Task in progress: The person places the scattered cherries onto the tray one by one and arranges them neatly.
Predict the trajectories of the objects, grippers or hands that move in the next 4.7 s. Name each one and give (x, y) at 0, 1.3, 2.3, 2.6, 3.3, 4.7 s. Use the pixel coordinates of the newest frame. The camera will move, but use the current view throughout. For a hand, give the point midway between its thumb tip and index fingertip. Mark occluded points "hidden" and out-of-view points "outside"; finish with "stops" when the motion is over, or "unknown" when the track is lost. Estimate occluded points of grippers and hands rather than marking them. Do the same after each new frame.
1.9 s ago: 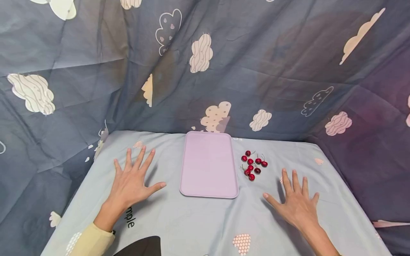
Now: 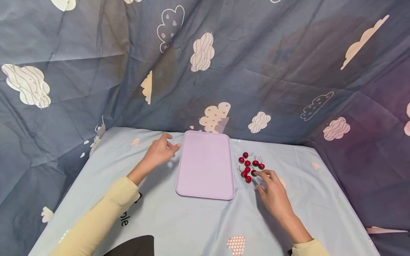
red cherry: (248, 179) (247, 180) (235, 166) (227, 159) (213, 141) (202, 136)
right hand: (262, 180) (254, 182) (239, 166) (231, 158) (219, 141) (208, 137)

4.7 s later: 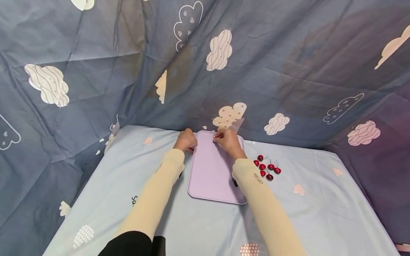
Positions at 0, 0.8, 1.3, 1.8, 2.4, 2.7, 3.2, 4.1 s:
dark red cherry: (270, 177) (270, 177) (270, 177) (270, 177) (270, 177) (270, 177) (270, 174) (241, 149)
right hand: (221, 138) (220, 139) (226, 135) (255, 153) (278, 176) (277, 179) (275, 175) (246, 151)

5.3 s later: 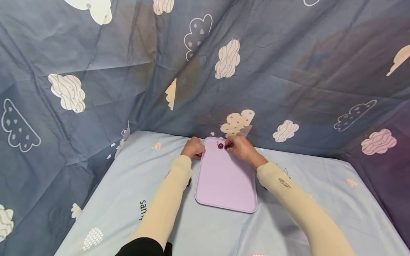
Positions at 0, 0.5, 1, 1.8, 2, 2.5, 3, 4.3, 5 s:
red cherry: (286, 178) (286, 178) (286, 178) (286, 178) (286, 178) (286, 178) (283, 163) (236, 147) (235, 147)
right hand: (234, 148) (242, 148) (275, 163) (294, 177) (293, 178) (293, 178) (289, 164) (243, 147) (242, 148)

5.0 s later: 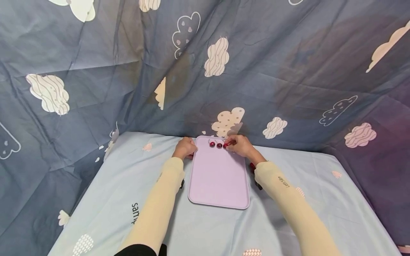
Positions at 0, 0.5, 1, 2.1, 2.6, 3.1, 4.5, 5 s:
red cherry: (270, 170) (270, 170) (270, 170) (270, 170) (270, 169) (251, 158) (211, 154) (211, 153)
right hand: (233, 146) (238, 142) (268, 154) (277, 168) (276, 167) (258, 157) (219, 154) (219, 153)

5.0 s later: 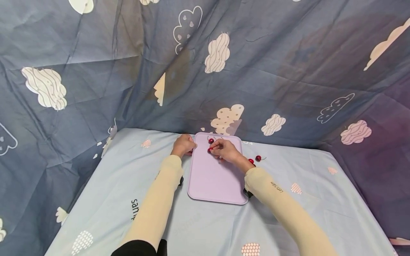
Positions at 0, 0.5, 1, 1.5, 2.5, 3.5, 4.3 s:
red cherry: (261, 173) (261, 173) (261, 173) (261, 173) (262, 174) (237, 156) (222, 150)
right hand: (218, 150) (230, 147) (261, 157) (272, 169) (269, 172) (244, 156) (229, 152)

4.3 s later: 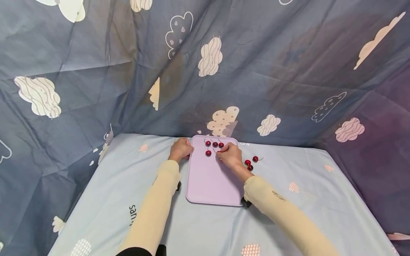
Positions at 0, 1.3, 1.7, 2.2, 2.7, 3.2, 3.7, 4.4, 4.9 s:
red cherry: (254, 178) (254, 178) (254, 178) (254, 178) (254, 178) (254, 176) (242, 172) (226, 156) (223, 154)
right hand: (226, 153) (225, 148) (242, 149) (261, 162) (261, 173) (258, 177) (247, 173) (233, 156) (228, 154)

